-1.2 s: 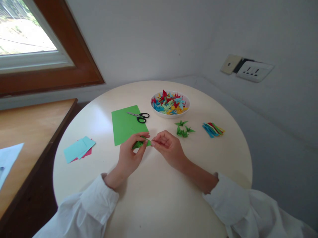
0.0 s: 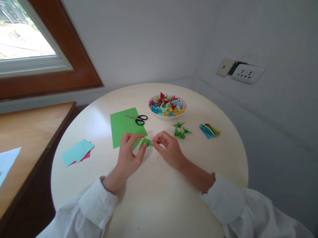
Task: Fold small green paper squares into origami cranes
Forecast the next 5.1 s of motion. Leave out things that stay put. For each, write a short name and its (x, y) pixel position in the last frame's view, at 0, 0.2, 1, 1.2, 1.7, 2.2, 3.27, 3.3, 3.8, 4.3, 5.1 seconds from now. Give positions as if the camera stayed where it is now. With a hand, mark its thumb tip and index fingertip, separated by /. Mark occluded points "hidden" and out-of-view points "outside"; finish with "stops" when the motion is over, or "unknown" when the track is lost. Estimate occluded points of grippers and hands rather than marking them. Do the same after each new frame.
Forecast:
green origami crane: (146, 142) (146, 142) (150, 141) (152, 142) (153, 143) (154, 144) (156, 146) (156, 146) (155, 148) (156, 146) (154, 145)
left hand: (145, 143)/(145, 139) (144, 144)/(145, 139) (148, 145)/(149, 140) (149, 142)/(146, 141) (150, 142)/(148, 141) (146, 145)/(149, 142) (151, 146)/(149, 150) (150, 146)/(149, 150) (150, 150)/(149, 153) (148, 148)/(147, 151) (150, 143)/(146, 141)

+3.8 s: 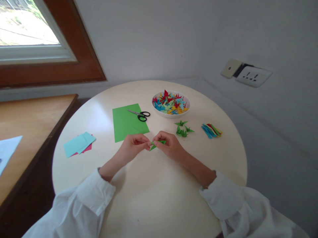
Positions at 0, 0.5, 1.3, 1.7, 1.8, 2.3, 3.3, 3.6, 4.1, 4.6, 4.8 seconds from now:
left hand: (152, 145)/(151, 148) (150, 144)/(149, 146) (153, 138)/(149, 137) (153, 142)/(152, 142) (153, 142)/(152, 142) (155, 141)/(149, 144) (156, 140)/(148, 141) stops

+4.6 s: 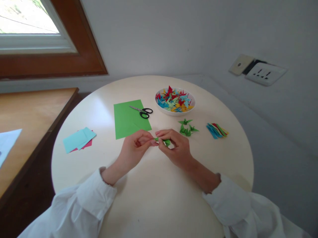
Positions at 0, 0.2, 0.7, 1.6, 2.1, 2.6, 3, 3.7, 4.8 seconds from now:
green origami crane: (162, 141) (162, 141) (162, 141) (158, 135) (157, 136) (152, 133) (149, 137) (150, 138) (150, 140)
left hand: (160, 140)/(153, 141) (159, 140)/(153, 140) (161, 141)/(152, 140) (155, 138)/(146, 140) (156, 138)/(147, 139) (148, 136)/(144, 135) (151, 139)/(154, 136) (150, 139)/(153, 140) (149, 139)/(150, 142)
right hand: (159, 141)/(160, 144) (160, 141)/(160, 144) (158, 142)/(159, 144) (159, 137)/(156, 139) (157, 139)/(154, 140) (159, 137)/(156, 138) (158, 139)/(153, 140) (156, 138)/(156, 139) (157, 142)/(157, 143)

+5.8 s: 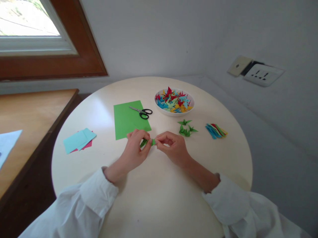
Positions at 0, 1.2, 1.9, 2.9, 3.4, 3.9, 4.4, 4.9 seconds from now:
green origami crane: (150, 141) (149, 140) (152, 137) (151, 134) (154, 133) (154, 136) (148, 133) (149, 145)
left hand: (149, 140)/(149, 143) (148, 139)/(148, 141) (149, 139)/(150, 136) (150, 133)/(151, 138) (150, 132)/(147, 129) (151, 139)/(149, 140) (143, 132)/(141, 135) (151, 137)/(149, 140)
right hand: (156, 142)/(157, 144) (154, 140)/(156, 137) (155, 137)/(159, 134) (158, 138)/(155, 132) (159, 136)/(159, 136) (157, 136)/(159, 140) (156, 138)/(155, 139) (155, 142)/(152, 135)

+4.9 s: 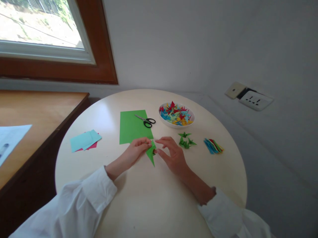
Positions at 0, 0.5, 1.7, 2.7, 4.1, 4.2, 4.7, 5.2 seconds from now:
green origami crane: (151, 151) (155, 153) (157, 150) (160, 150) stops
right hand: (157, 150)/(155, 143) (157, 149)/(158, 151) stops

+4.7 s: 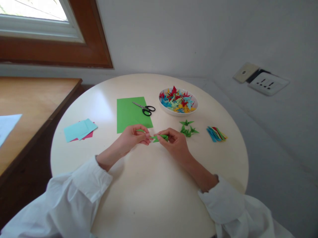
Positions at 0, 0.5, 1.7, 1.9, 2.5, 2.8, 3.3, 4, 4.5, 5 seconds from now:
green origami crane: (160, 138) (159, 139) (159, 135) (159, 135) (159, 136) (159, 136) (159, 136) (158, 136) (158, 136) (154, 132)
left hand: (153, 136)/(149, 135) (156, 139)/(152, 137) (159, 137)/(153, 136) (159, 136)/(154, 136) (159, 137)/(152, 138) (159, 137)/(151, 138) (159, 138)/(151, 138) (158, 134)/(152, 132) (159, 138)/(153, 133) (151, 132)/(147, 130)

